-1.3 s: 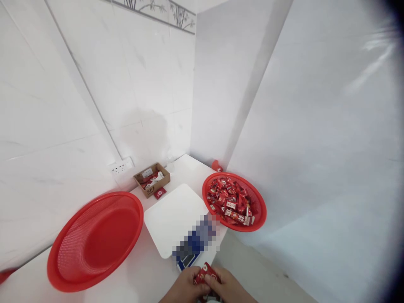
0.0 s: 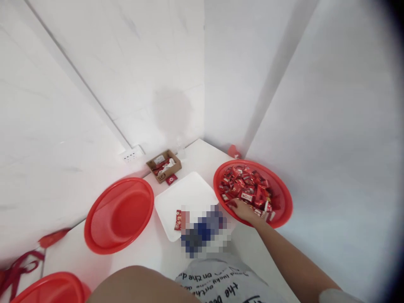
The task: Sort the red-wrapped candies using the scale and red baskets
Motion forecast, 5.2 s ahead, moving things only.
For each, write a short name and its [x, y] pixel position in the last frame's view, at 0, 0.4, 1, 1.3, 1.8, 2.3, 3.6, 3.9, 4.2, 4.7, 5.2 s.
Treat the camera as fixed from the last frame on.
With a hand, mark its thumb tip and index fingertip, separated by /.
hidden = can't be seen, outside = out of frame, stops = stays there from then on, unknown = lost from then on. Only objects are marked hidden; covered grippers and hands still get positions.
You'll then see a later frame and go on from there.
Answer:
red candy packet with round gold and white pattern: [181, 221] [181, 221] [181, 221] [183, 217] [180, 217] [162, 219] [135, 206] stops
small red candy with white middle band: hidden hidden hidden hidden hidden hidden [187, 215] [177, 203] stops
red candy packet with yellow label: hidden hidden hidden hidden hidden hidden hidden hidden hidden [238, 184] [192, 208]
right hand: [230, 205]/[228, 202] [222, 195]/[221, 188] [224, 202]/[219, 201] [224, 201]/[221, 200] [222, 204]/[222, 199] [223, 205]/[222, 201] [216, 207]/[213, 202] [255, 206]/[254, 195] [256, 203]/[254, 201] [243, 186]/[241, 188] [199, 207]/[200, 209]

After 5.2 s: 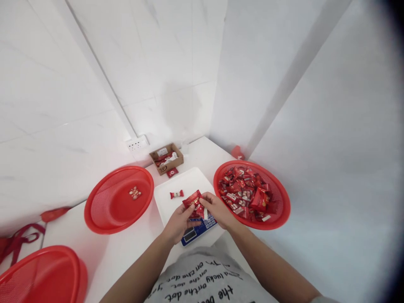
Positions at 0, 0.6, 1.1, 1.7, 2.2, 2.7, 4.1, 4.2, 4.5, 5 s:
red candy packet with yellow label: [192, 199] [194, 203] [198, 202] [210, 196] [204, 211] [202, 210] [189, 191] stops
red candy packet with white ends and lettering: [199, 211] [192, 223] [196, 227] [192, 211] [190, 219] [191, 224] [190, 217] stops
left hand: [195, 204]/[198, 202] [192, 206]/[193, 213] [197, 211]/[198, 216] [189, 205]/[187, 199] [193, 215]/[188, 214] [193, 219]/[194, 221] [191, 216]/[193, 218] [191, 214]/[193, 217] [191, 211]/[192, 217] [196, 219]/[198, 220]
right hand: [199, 199]/[199, 201] [198, 199]/[199, 204] [193, 205]/[197, 212] [207, 196]/[203, 197] [195, 219]/[194, 214] [196, 215]/[195, 212] [185, 219]/[187, 225] [185, 216]/[187, 223] [186, 213]/[188, 221] [186, 214]/[188, 225]

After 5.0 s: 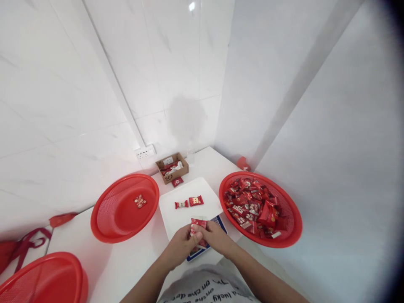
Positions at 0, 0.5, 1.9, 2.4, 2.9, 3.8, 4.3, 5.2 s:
left hand: [202, 231]/[205, 232] [204, 229]/[206, 229] [200, 228]/[200, 230] [200, 227]/[206, 228] [196, 220]/[202, 225] [201, 231]/[206, 234] [204, 245]/[205, 249] [207, 249]/[215, 241]
right hand: [193, 225]/[194, 236] [191, 224]/[194, 235] [192, 234]/[192, 241] [191, 232]/[189, 241] [193, 228]/[193, 237] [197, 225]/[196, 238] [198, 234]/[192, 251] [195, 237]/[199, 250]

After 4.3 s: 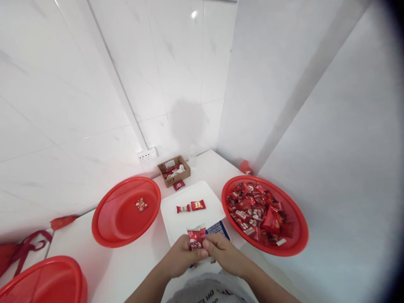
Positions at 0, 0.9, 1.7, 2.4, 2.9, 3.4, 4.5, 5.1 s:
red candy packet with white ends and lettering: [197, 238] [203, 241] [200, 239] [202, 240] [198, 242] [205, 239] [207, 246] [206, 251]
left hand: [208, 253]/[208, 257] [212, 258]/[219, 249] [209, 239]/[212, 248] [201, 232]/[198, 243] [206, 235]/[199, 246] [206, 244]/[210, 244] [216, 265]/[217, 257] [213, 255]/[215, 256]
right hand: [202, 241]/[196, 260] [199, 245]/[203, 258] [205, 234]/[195, 245] [196, 242]/[196, 252] [196, 248]/[194, 255] [198, 240]/[200, 249] [197, 245]/[209, 250] [202, 235]/[213, 251]

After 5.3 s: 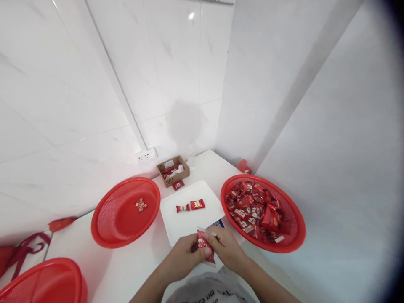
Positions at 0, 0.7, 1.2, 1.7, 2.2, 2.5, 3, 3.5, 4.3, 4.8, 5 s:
red candy packet with white ends and lettering: [206, 246] [206, 240] [202, 239] [202, 243] [204, 241] [201, 244] [204, 233] [200, 244] [193, 273] [206, 241] [200, 224]
left hand: [212, 249]/[213, 250] [201, 233]/[209, 242] [208, 249]/[210, 245] [210, 255]/[207, 256] [209, 247]/[209, 251] [209, 253]/[199, 256] [204, 237]/[205, 239] [202, 250]/[196, 255] [199, 270]/[195, 286] [199, 248]/[199, 260] [195, 239]/[195, 241]
right hand: [203, 231]/[211, 246] [199, 236]/[203, 250] [198, 240]/[202, 253] [199, 248]/[199, 257] [203, 236]/[203, 247] [203, 246]/[205, 250] [205, 234]/[205, 239] [199, 241]/[203, 247] [197, 269]/[194, 275] [204, 233]/[207, 243] [201, 219]/[200, 222]

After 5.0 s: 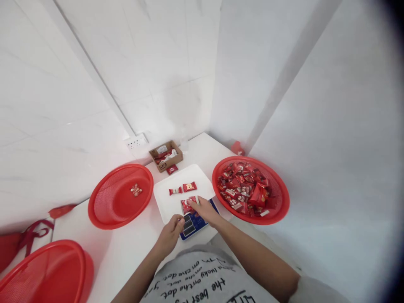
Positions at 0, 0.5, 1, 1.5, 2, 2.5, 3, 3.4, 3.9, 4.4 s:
small red candy with white middle band: [175, 190] [175, 190] [175, 190] [175, 190] [175, 190] [175, 190] [175, 190] [178, 190] [146, 191] [140, 198]
red candy packet with white ends and lettering: [189, 205] [193, 197] [192, 198] [188, 195] [189, 195] [190, 195] [188, 199] [184, 202] [184, 202] [187, 200]
flat red candy packet with white label: hidden hidden hidden [215, 184] [197, 195] [204, 195] [196, 193] stops
left hand: [183, 219]/[185, 220] [197, 200]/[195, 189] [193, 198]/[190, 188] [205, 194]/[205, 193] [200, 194]/[200, 202] [191, 199]/[190, 200] [193, 203]/[187, 187] [177, 196]/[180, 188] [151, 191]/[152, 191] [189, 205]/[189, 193]
right hand: [190, 200]/[190, 203] [226, 191]/[224, 185] [227, 195]/[227, 188] [217, 188]/[212, 180] [198, 194]/[195, 196] [202, 190]/[199, 192] [196, 204]/[191, 193] [208, 191]/[207, 182] stops

